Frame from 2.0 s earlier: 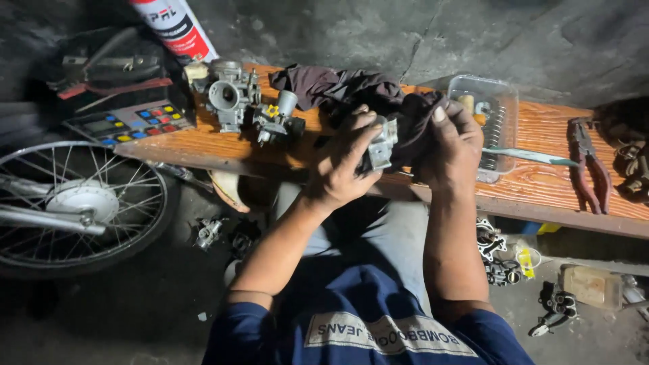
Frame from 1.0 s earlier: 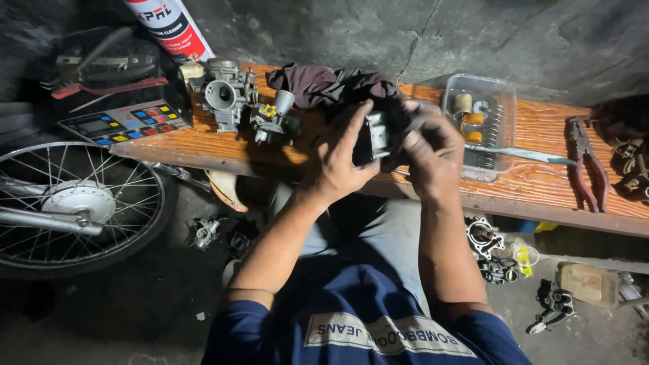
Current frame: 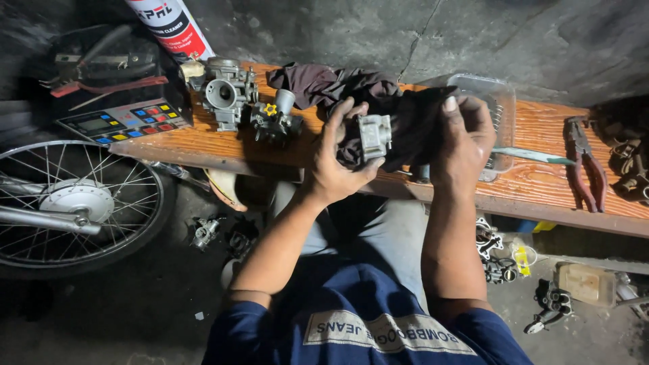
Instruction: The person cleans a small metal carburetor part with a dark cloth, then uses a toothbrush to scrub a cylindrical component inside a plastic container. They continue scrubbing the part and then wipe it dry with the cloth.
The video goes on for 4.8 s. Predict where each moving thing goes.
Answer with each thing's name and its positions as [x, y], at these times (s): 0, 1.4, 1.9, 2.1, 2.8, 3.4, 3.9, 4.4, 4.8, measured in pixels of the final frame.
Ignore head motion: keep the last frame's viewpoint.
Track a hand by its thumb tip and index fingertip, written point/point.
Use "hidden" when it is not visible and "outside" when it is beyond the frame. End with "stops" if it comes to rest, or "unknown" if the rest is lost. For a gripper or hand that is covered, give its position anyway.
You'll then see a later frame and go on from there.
small metal carburetor float bowl: [374, 137] [341, 111] [341, 117] [342, 116] [335, 122] [341, 125] [355, 141] [361, 152] [347, 150]
dark cloth: [375, 106] [377, 108] [381, 107] [380, 107] [376, 110] [376, 111] [370, 106] [358, 100] [368, 104]
left hand: [382, 158]/[350, 100] [315, 112]/[354, 116] [314, 110]/[354, 120] [313, 108]/[356, 118] [307, 111]/[349, 119] [314, 110]/[355, 124] [334, 115]/[369, 146] [345, 116]/[373, 152] [336, 131]/[353, 158]
right hand: [447, 99]/[452, 104] [454, 111]/[451, 108] [459, 112]/[457, 111] [459, 112]/[457, 111] [449, 117]/[446, 115] [451, 115]/[449, 112] [436, 117]/[435, 115] [383, 139]/[388, 131] [362, 166]/[378, 135]

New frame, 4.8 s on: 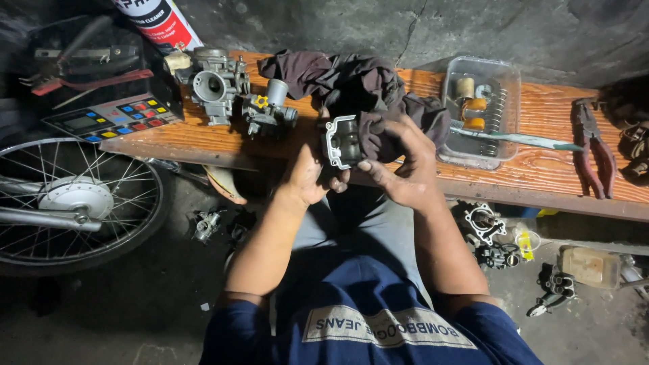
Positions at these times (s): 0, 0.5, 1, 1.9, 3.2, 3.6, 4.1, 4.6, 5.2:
small metal carburetor float bowl: [344, 142] [340, 133] [350, 138] [344, 145] [336, 139] [339, 136] [325, 131] [334, 142] [344, 123]
left hand: [331, 123]/[350, 150] [315, 110]/[343, 135] [339, 124]/[347, 117] [331, 139]/[350, 116] [335, 129]/[340, 134] [340, 129]/[339, 134] [315, 116]/[323, 133] [336, 143]/[331, 115] [354, 148]/[329, 106]
right hand: [358, 161]/[375, 128] [394, 140]/[408, 127] [367, 146]/[363, 135] [362, 161]/[358, 158] [352, 157]/[351, 143] [356, 156]/[354, 139] [366, 152]/[356, 133] [395, 124]/[385, 114] [371, 154]/[366, 145]

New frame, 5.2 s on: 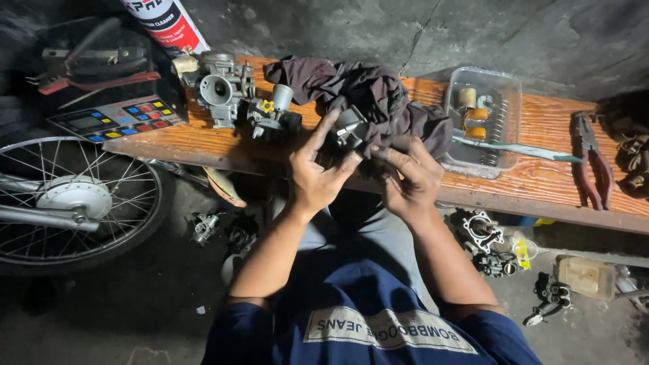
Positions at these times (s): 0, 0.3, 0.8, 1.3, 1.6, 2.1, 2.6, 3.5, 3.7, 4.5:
small metal carburetor float bowl: [350, 129] [351, 135] [361, 157] [369, 154] [363, 157] [360, 159] [357, 148] [340, 149] [335, 148] [335, 110]
dark cloth: [367, 99] [368, 102] [366, 99] [363, 96] [364, 98] [365, 99] [366, 99] [407, 99] [386, 102] [360, 96]
left hand: [359, 153]/[335, 112] [364, 158]/[336, 118] [376, 167]/[364, 136] [363, 168]/[362, 140] [361, 168]/[364, 136] [361, 169]/[352, 127] [357, 168]/[359, 129] [347, 172]/[322, 135] [342, 163]/[320, 130] [344, 127]/[330, 98]
right hand: [377, 159]/[371, 150] [411, 148]/[405, 145] [378, 149]/[386, 145] [418, 124]/[420, 125] [378, 148]/[389, 145] [387, 150]/[393, 145] [372, 152]/[378, 149] [530, 44]/[534, 55] [477, 53]/[482, 66] [382, 136]/[380, 100]

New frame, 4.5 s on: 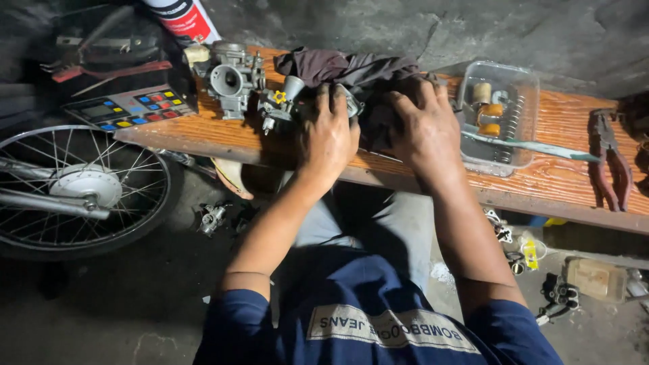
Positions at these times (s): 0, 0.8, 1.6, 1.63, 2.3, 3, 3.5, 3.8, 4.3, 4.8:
green and white toothbrush: [534, 147] [534, 147] [521, 142] [523, 142] [532, 145] [554, 133] [533, 127] [551, 116] [551, 123] [557, 127]
brass cylindrical carburetor slide: [482, 92] [482, 92] hidden hidden hidden [510, 88] [508, 83] [508, 92] stops
left hand: [353, 121]/[341, 91] [383, 109]/[371, 73] [474, 96]/[477, 104] [475, 96]/[475, 104] [467, 94]/[479, 95] [493, 105]/[507, 81] [491, 103]/[511, 71] [493, 110]/[514, 72] stops
right hand: [392, 131]/[391, 94] [402, 135]/[415, 111] [513, 145]/[519, 138] [519, 148]/[521, 142] [540, 157]/[539, 162] [557, 150]/[553, 140] [531, 143]/[540, 128] [556, 131]/[552, 118] [554, 134]/[553, 125] [558, 139]/[548, 139]

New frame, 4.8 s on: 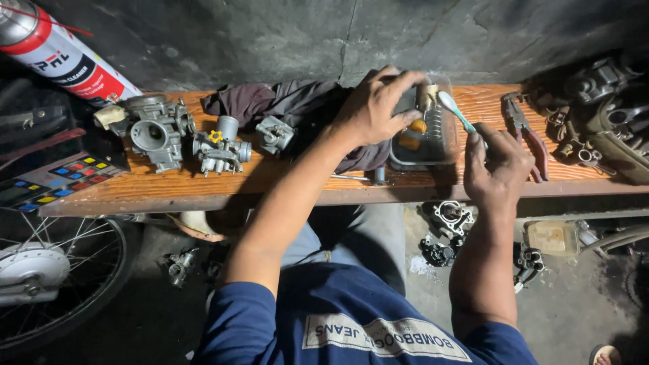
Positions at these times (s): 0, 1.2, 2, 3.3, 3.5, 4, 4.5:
green and white toothbrush: [467, 125] [465, 122] [453, 135] [460, 127] [451, 121] [457, 129] [454, 123]
right hand: [472, 135]/[466, 134] [470, 130]/[465, 123] [461, 146]/[459, 132] [466, 134]/[467, 124] [458, 131]/[460, 114] [462, 139]/[461, 131] [458, 131]/[459, 121]

